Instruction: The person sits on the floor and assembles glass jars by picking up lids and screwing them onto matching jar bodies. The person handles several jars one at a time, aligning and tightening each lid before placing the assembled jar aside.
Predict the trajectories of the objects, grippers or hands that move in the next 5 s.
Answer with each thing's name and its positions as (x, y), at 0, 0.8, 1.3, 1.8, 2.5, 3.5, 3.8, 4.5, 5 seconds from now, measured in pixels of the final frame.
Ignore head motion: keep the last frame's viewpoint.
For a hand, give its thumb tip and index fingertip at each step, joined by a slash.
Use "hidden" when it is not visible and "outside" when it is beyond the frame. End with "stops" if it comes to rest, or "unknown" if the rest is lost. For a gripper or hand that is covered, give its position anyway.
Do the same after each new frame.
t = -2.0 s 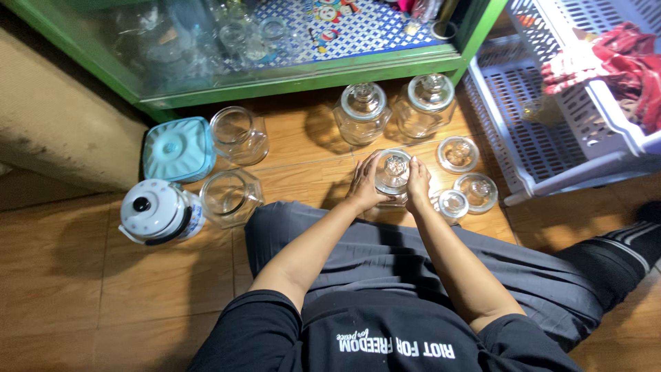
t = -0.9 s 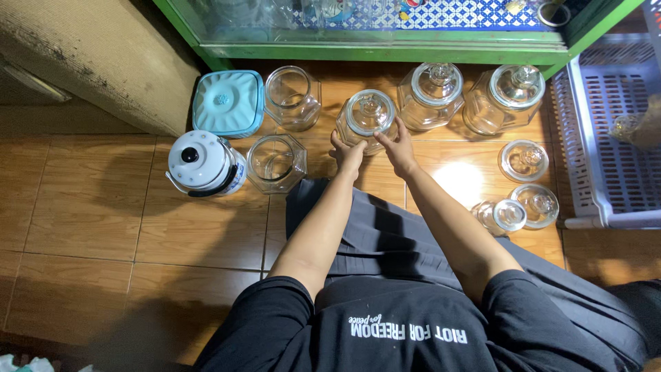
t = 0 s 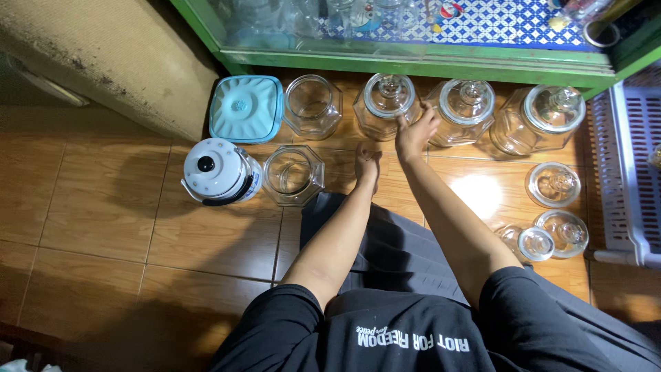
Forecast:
large faceted glass jar: (312, 106) (318, 114) (322, 110) (390, 138) (472, 182) (474, 184) (474, 186) (468, 186) (473, 188)
round glass lid with knob: (553, 185) (553, 185) (553, 185) (553, 185) (553, 185) (550, 175) (555, 174) (491, 181) (491, 181)
left hand: (380, 152)/(361, 143) (332, 154)/(337, 139) (353, 145)/(346, 138) (355, 150)/(359, 149) (456, 186)/(431, 163) (462, 192)/(440, 163) (463, 193)/(442, 163) (452, 166)/(460, 164) (474, 154)/(473, 158)
right hand: (396, 119)/(418, 106) (327, 135)/(321, 123) (329, 153)/(325, 130) (395, 192)/(404, 163) (469, 224)/(477, 200) (543, 179)/(552, 161) (550, 174)/(562, 161) (483, 189)/(500, 167) (475, 191)/(509, 157)

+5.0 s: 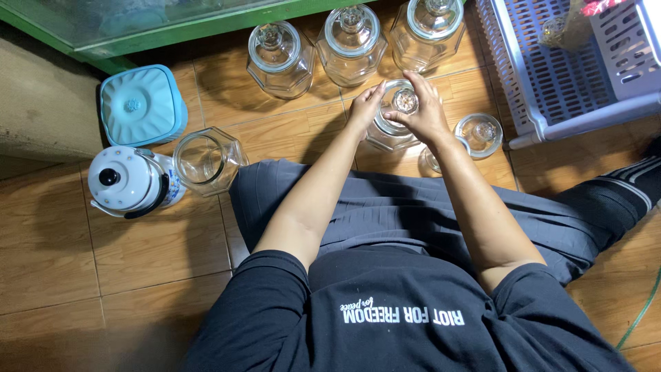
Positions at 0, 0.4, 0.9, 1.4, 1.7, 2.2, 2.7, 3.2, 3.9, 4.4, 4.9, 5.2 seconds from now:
large faceted glass jar: (393, 119) (395, 119) (394, 118) (401, 113) (415, 105) (433, 102) stops
faceted glass jar: (210, 161) (210, 161) (210, 161) (210, 161) (210, 161) (210, 161) (210, 161) (221, 156) (273, 134) (317, 133) (359, 129) (366, 132)
round glass lid with knob: (401, 105) (400, 103) (400, 101) (409, 100) (425, 91) (443, 91) stops
left hand: (382, 85)/(386, 90) (386, 85)/(388, 89) (385, 88)/(384, 89) (369, 114)/(361, 107) (349, 123)/(342, 119) (337, 117)/(334, 115) (337, 129)/(338, 127) (345, 129)/(348, 128) (371, 169)/(369, 169) (307, 131)/(290, 108) (344, 133)/(334, 105) (351, 136)/(340, 107)
right hand: (385, 118)/(405, 75) (382, 113)/(409, 78) (384, 112)/(409, 82) (395, 104)/(422, 78) (415, 100)/(433, 70) (399, 95)/(404, 62) (245, 169)/(216, 161) (247, 162)/(241, 161) (305, 147)/(294, 137) (344, 144)/(334, 137) (391, 143)/(373, 132) (397, 142)/(382, 132)

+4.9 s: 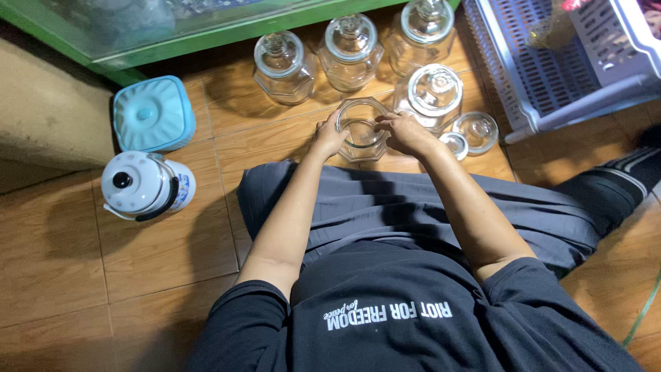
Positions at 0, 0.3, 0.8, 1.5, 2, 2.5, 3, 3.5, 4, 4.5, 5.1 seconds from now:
large faceted glass jar: (428, 99) (428, 99) (428, 99) (428, 99) (428, 99) (428, 99) (428, 99) (428, 99) (428, 99) (430, 99) (443, 95)
faceted glass jar: (362, 128) (369, 130) (379, 130) (379, 130) (379, 130) (372, 132) (370, 133) (372, 134) (371, 131) (372, 127) (381, 105)
round glass lid with knob: (435, 90) (435, 90) (435, 90) (435, 90) (435, 90) (435, 90) (435, 90) (435, 90) (435, 90) (440, 85) (453, 82)
round glass lid with knob: (475, 132) (475, 132) (488, 128) (485, 132) (491, 136) (431, 97) (374, 120) (375, 120) (373, 116) (372, 121) (383, 96)
small glass jar with lid: (450, 147) (450, 147) (464, 148) (467, 143) (470, 150) (449, 145) stops
left hand: (347, 134)/(337, 107) (354, 135)/(343, 108) (473, 161)/(488, 128) (475, 170)/(487, 136) (476, 161)/(490, 130) (341, 94)/(350, 94) (349, 104)/(358, 102) (362, 102)/(363, 103) (354, 98)/(351, 107) (387, 150)/(360, 101) (395, 128)/(372, 77)
right hand: (393, 140)/(376, 131) (398, 139)/(384, 129) (505, 117)/(506, 107) (488, 136)/(488, 121) (517, 122)/(520, 118) (442, 95)/(451, 76) (368, 132)/(370, 103) (364, 135)/(375, 92) (366, 132)/(376, 94) (420, 115)/(433, 70) (435, 113)/(451, 67)

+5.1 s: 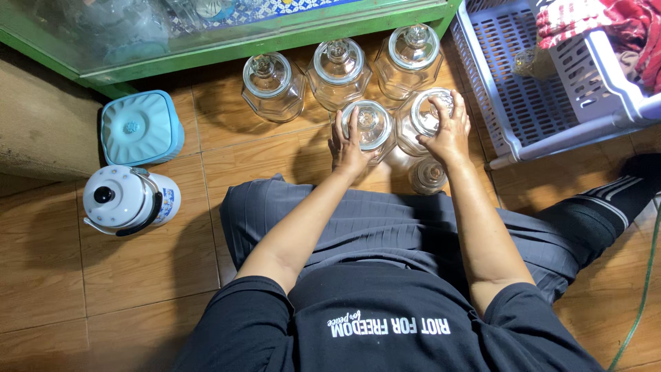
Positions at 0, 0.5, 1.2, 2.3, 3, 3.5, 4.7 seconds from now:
large faceted glass jar: (426, 123) (436, 118) (446, 111) stops
round glass lid with knob: (435, 112) (449, 107) (456, 102) stops
round glass lid with knob: (366, 124) (375, 118) stops
small glass jar with lid: (429, 176) (429, 176) (429, 176) (332, 179) (310, 129) (309, 128) outside
left hand: (378, 156)/(354, 107) (389, 148)/(364, 104) (383, 144)/(348, 128) (345, 161)/(335, 163) (305, 125)/(300, 123) (299, 124)/(295, 124) (325, 100)/(326, 96)
right hand: (417, 142)/(431, 100) (422, 129)/(447, 92) (466, 126)/(489, 120) (334, 184)/(345, 167) (313, 134)/(329, 119) (300, 144)/(322, 109) outside

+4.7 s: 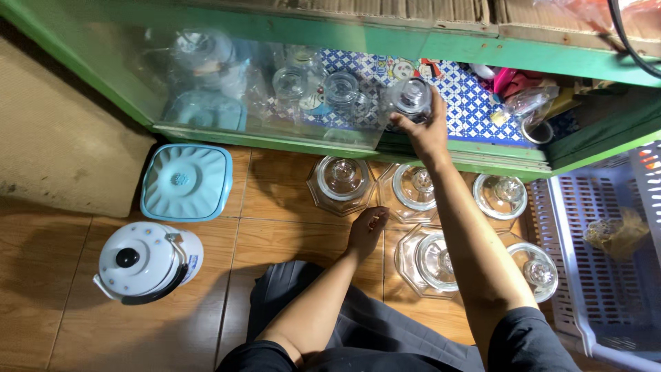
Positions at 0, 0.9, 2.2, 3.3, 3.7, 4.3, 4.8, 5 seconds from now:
faceted glass jar: (431, 260) (431, 260) (431, 260) (404, 292) (406, 299) (405, 296) (371, 257) (371, 260)
round glass lid with knob: (439, 260) (439, 260) (439, 260) (415, 295) (417, 297) (427, 292) (441, 249) (428, 258)
small glass jar with lid: (409, 100) (375, 99) (364, 94) stops
left hand: (386, 217)/(386, 211) (388, 221)/(388, 215) (389, 226)/(385, 220) (395, 258)/(400, 253) (398, 279)/(409, 269) (390, 276)/(405, 270) (355, 251)/(352, 231) (357, 255)/(348, 232)
right hand: (392, 118)/(428, 86) (371, 118)/(399, 82) (438, 145)/(453, 125) (401, 320)/(428, 293) (402, 318)/(428, 293) (419, 307)/(438, 292) (464, 263)/(446, 247) (434, 259)/(447, 254)

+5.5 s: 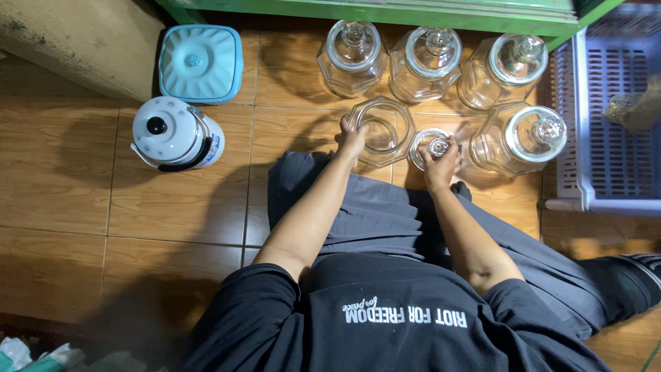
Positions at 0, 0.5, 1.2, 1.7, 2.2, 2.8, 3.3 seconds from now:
faceted glass jar with lid: (352, 59) (352, 59) (352, 59) (352, 59) (346, 52) (349, 71) (359, 117)
faceted glass jar: (380, 131) (366, 130) (289, 103) (268, 69) stops
left hand: (367, 126)/(343, 116) (352, 131)/(334, 103) (270, 110)/(250, 94) (257, 67)/(229, 77) (304, 73)/(307, 74) (322, 63)/(316, 61) (327, 97)/(324, 105)
right hand: (419, 150)/(453, 137) (391, 124)/(391, 118) (305, 96)/(307, 87) (278, 56)/(285, 42) (338, 45)/(361, 27) (334, 64)/(361, 42) (345, 120)/(368, 97)

